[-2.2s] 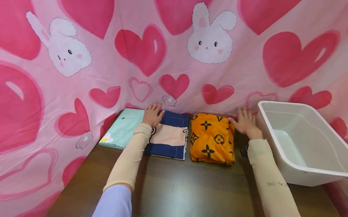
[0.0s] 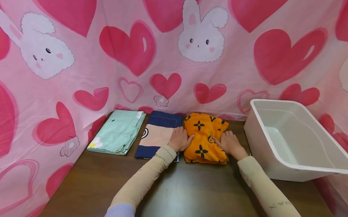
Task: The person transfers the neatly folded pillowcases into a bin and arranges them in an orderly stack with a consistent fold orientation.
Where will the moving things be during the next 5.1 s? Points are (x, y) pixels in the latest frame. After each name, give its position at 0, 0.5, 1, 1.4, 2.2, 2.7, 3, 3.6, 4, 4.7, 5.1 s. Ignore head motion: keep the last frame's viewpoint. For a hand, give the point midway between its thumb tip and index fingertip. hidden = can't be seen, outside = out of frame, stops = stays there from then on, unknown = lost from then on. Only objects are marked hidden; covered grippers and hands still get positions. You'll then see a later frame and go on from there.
orange patterned pillowcase: (206, 138) (206, 139) (206, 138) (205, 139) (206, 140) (206, 141) (206, 141) (204, 138) (205, 138) (206, 135) (206, 131)
left hand: (189, 137) (191, 138) (191, 138) (190, 139) (191, 141) (192, 144) (191, 144) (189, 139) (189, 139) (190, 137) (191, 131)
right hand: (220, 140) (220, 142) (220, 142) (220, 144) (220, 145) (219, 146) (219, 145) (219, 141) (219, 140) (220, 136) (221, 129)

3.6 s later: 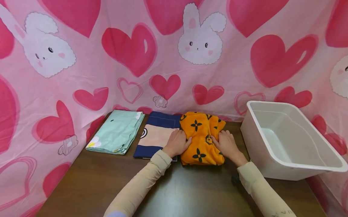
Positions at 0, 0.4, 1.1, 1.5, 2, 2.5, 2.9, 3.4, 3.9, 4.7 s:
orange patterned pillowcase: (202, 138) (203, 138) (204, 135) (204, 131) (208, 127) (212, 123) (218, 120) (225, 117) (231, 118) (242, 115)
left hand: (188, 139) (188, 138) (189, 136) (190, 131) (193, 126) (197, 122) (202, 119) (209, 117) (216, 116) (226, 112)
right hand: (217, 141) (217, 140) (218, 136) (218, 129) (221, 125) (227, 122) (233, 120) (240, 117) (247, 117) (259, 114)

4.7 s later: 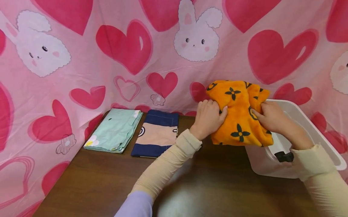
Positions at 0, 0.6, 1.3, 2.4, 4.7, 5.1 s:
orange patterned pillowcase: (239, 113) (250, 112) (265, 111) (281, 113) (289, 128) (288, 129)
left hand: (222, 111) (232, 110) (245, 110) (264, 112) (273, 126) (271, 126)
right hand: (256, 112) (267, 113) (286, 110) (303, 109) unknown

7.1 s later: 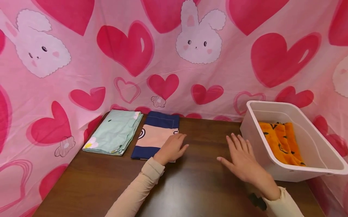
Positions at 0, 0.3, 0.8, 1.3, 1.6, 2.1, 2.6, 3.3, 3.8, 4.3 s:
left hand: (188, 141) (177, 142) (161, 138) (147, 133) (142, 131) (144, 133) (144, 136) stops
right hand: (223, 149) (199, 156) (177, 150) (173, 138) (173, 138) (172, 140) (173, 142) stops

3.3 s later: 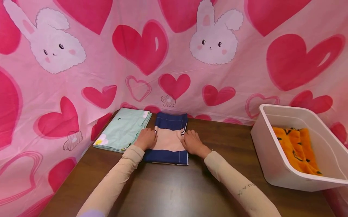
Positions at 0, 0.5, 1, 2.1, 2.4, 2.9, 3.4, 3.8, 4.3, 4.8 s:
navy and peach pillowcase: (169, 139) (170, 139) (170, 140) (176, 141) (177, 141) (181, 142) (184, 142) (188, 143) (194, 144) (197, 142)
left hand: (154, 136) (155, 136) (155, 136) (160, 135) (161, 135) (165, 136) (167, 136) (172, 136) (176, 137) (179, 135)
right hand: (183, 142) (184, 142) (185, 141) (191, 142) (192, 143) (196, 143) (199, 144) (203, 145) (208, 146) (212, 145)

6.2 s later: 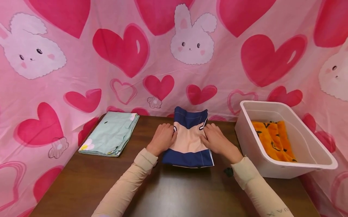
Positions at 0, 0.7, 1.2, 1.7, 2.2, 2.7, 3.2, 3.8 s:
navy and peach pillowcase: (189, 139) (192, 138) (195, 137) (198, 137) (200, 136) (203, 134) (206, 134) (210, 133)
left hand: (174, 133) (178, 132) (181, 132) (183, 132) (186, 131) (188, 129) (190, 128) (194, 127)
right hand: (203, 138) (207, 137) (210, 136) (213, 134) (216, 132) (217, 130) (222, 130) (227, 130)

